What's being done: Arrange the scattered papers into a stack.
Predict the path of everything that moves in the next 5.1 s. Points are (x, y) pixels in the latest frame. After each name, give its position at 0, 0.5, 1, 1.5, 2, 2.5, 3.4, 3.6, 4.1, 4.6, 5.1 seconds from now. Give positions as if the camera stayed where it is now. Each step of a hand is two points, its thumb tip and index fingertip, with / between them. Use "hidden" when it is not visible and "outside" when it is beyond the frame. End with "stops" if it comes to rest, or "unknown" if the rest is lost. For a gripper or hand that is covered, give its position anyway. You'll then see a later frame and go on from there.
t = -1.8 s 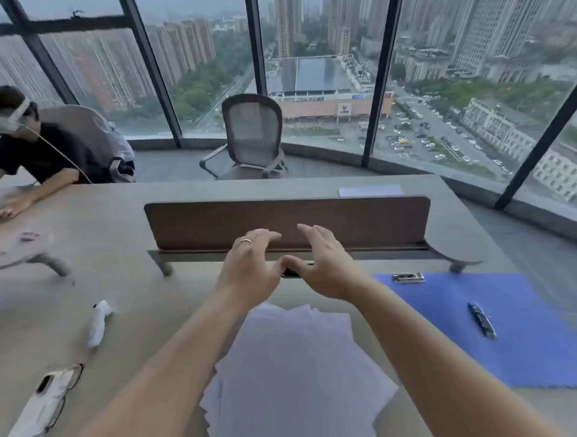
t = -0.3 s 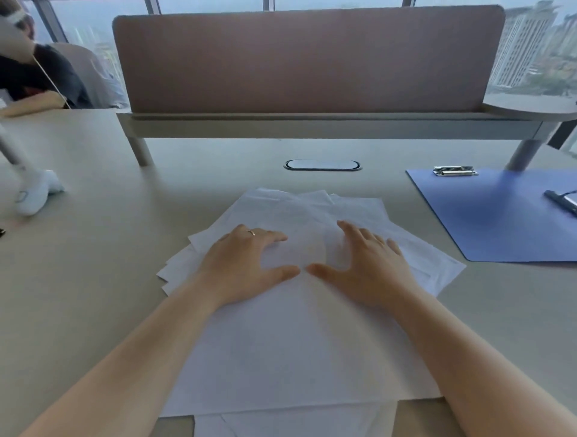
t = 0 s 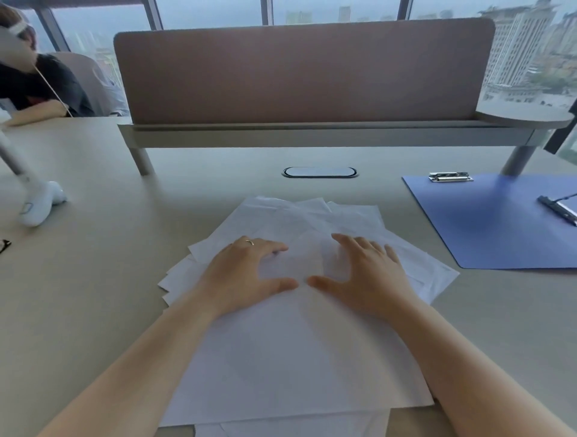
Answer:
stack of white paper sheets: (299, 320) (299, 310) (296, 241) (303, 240) (234, 186) (267, 212) (310, 256) (304, 261) (267, 214) (264, 212) (281, 311)
left hand: (298, 281)/(288, 242) (274, 270)/(275, 248) (239, 215)/(243, 224) (247, 224)/(258, 229) (231, 217)/(223, 218) (236, 224)/(245, 215) (255, 232)/(263, 227) (258, 239)/(249, 212) (230, 231)/(237, 243) (230, 231)/(237, 241) (255, 256)/(256, 265)
right hand: (308, 274)/(332, 230) (340, 244)/(350, 218) (366, 214)/(351, 225) (359, 221)/(341, 227) (317, 271)/(357, 226) (329, 265)/(364, 228) (352, 241)/(338, 235) (346, 215)/(333, 234) (330, 258)/(351, 233) (314, 280)/(355, 229) (350, 276)/(351, 236)

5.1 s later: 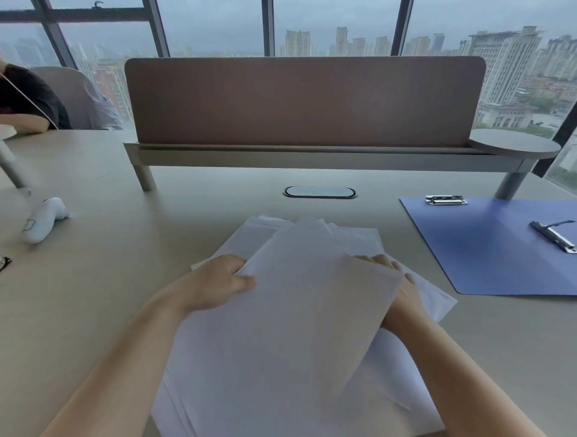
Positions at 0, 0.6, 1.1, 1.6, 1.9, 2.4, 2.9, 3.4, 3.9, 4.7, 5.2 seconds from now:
stack of white paper sheets: (279, 329) (286, 346) (291, 347) (279, 269) (265, 169) (290, 200) (239, 205) (229, 201) (267, 237) (285, 257) (254, 227)
left hand: (258, 279)/(259, 288) (273, 298)/(260, 297) (273, 308)/(274, 283) (232, 233)/(234, 216) (206, 179)/(206, 162) (250, 198)/(258, 201) (223, 231)/(230, 233) (226, 237)/(227, 242) (240, 242)/(242, 237) (252, 253)/(247, 233) (236, 252)/(243, 249)
right hand: (351, 300)/(351, 259) (346, 285)/(358, 253) (352, 282)/(361, 253) (343, 243)/(332, 237) (343, 208)/(332, 216) (354, 222)/(335, 227) (334, 274)/(359, 255) (332, 286)/(374, 267) (356, 256)/(352, 262) (345, 250)/(331, 249) (313, 285)/(320, 267)

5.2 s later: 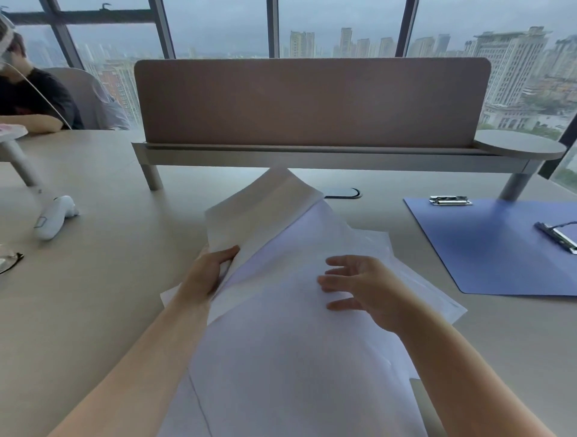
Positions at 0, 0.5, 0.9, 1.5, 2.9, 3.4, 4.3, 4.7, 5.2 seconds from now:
stack of white paper sheets: (260, 225) (273, 237) (276, 234) (274, 232) (293, 277) (290, 277) (308, 188) (316, 205) (230, 193)
left hand: (242, 250)/(249, 247) (248, 251)/(251, 241) (248, 248)/(246, 237) (242, 243)/(239, 231) (250, 258)/(233, 232) (247, 262)/(247, 244) (254, 210)/(255, 197) (275, 229)/(284, 224) (230, 229)/(235, 229)
right hand: (318, 283)/(325, 265) (286, 317)/(310, 270) unknown

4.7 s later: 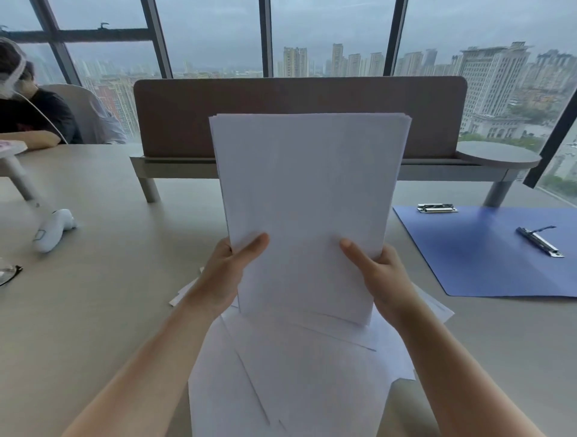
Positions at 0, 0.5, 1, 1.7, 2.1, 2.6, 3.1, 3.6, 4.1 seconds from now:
stack of white paper sheets: (307, 214) (226, 204) (226, 208) (229, 212) (235, 211) (261, 230) (288, 254) (236, 225) (244, 226)
left hand: (268, 237)/(276, 232) (226, 238)/(231, 239) (228, 242)/(232, 245) (226, 243)/(230, 246) (231, 245)/(236, 246) (235, 244)/(238, 239) (252, 252)/(240, 234) (226, 257)/(241, 251) (229, 254)/(230, 248)
right hand: (338, 241)/(334, 241) (320, 281)/(343, 258) (306, 270)/(344, 246) (309, 295)/(340, 279) (302, 292)/(335, 269) (327, 259)/(319, 261) (332, 250)/(320, 238) (324, 251)/(331, 248) (306, 293)/(340, 255)

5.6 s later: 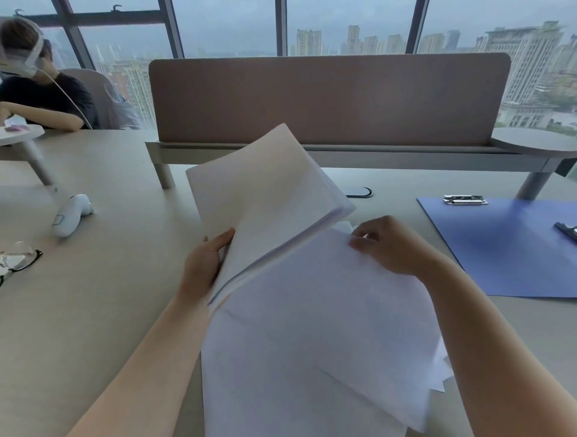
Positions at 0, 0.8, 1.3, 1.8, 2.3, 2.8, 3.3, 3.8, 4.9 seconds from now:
stack of white paper sheets: (266, 205) (290, 228) (254, 210) (262, 209) (262, 196) (301, 253) (244, 215) hidden (300, 246)
left hand: (235, 232)/(241, 229) (251, 239)/(246, 223) (241, 248)/(251, 228) (241, 240)/(239, 248) (231, 226)/(241, 223) (262, 247)/(261, 232) (228, 253)/(232, 230) unknown
right hand: (353, 242)/(353, 252) (355, 232)/(342, 234) (287, 332)/(295, 272) (307, 308)/(299, 284) (352, 213)/(342, 208) (346, 253)/(332, 232) (302, 323)/(304, 275) (300, 326)/(320, 278) (358, 256)/(343, 239)

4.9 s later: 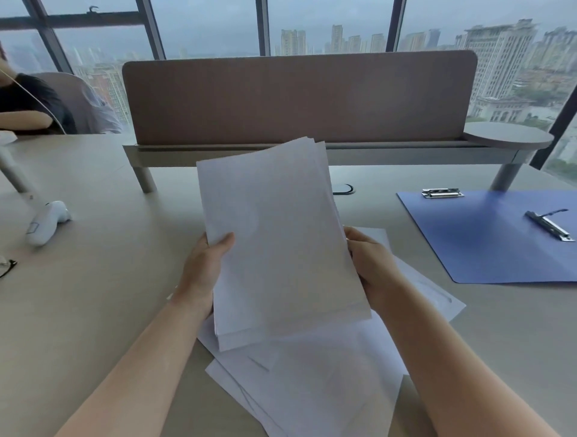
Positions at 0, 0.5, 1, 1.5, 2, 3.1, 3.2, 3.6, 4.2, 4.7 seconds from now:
stack of white paper sheets: (279, 243) (234, 220) (258, 233) (277, 249) (291, 248) (354, 204) (358, 207) (375, 201) (353, 215) (338, 224)
pile of loose white papers: (316, 356) (316, 356) (316, 356) (316, 356) (316, 356) (304, 327) (303, 323) (288, 279) (290, 299) (292, 307)
left hand: (236, 235)/(240, 225) (220, 245)/(233, 256) (228, 244)/(238, 251) (236, 243)/(248, 239) (249, 240)/(252, 228) (290, 315)/(281, 260) (294, 314)/(279, 256) (274, 255)/(241, 235) (293, 328)/(275, 250) (306, 268)/(296, 237)
right hand: (337, 251)/(321, 235) (362, 226)/(356, 232) (345, 233)/(347, 243) (335, 253)/(327, 245) (341, 228)/(323, 233) (371, 229)/(367, 235) (371, 232)/(367, 234) (378, 235)/(371, 244) (364, 242)/(359, 243) (361, 243)/(355, 248)

